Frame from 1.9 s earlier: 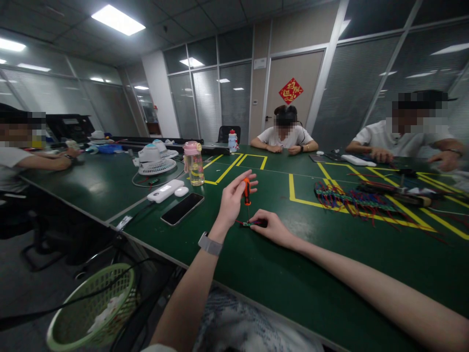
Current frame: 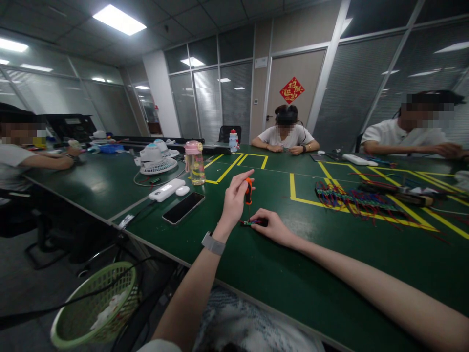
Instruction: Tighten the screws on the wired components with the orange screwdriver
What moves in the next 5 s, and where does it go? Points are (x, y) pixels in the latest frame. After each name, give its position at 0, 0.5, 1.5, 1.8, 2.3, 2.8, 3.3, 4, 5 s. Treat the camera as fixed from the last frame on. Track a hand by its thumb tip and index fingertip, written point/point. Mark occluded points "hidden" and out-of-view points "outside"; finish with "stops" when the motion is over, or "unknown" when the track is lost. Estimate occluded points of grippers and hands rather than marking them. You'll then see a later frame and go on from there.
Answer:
right hand: (253, 226)/(249, 223) (248, 205)/(248, 195) (251, 226)/(247, 214) (252, 226)/(247, 215) stops

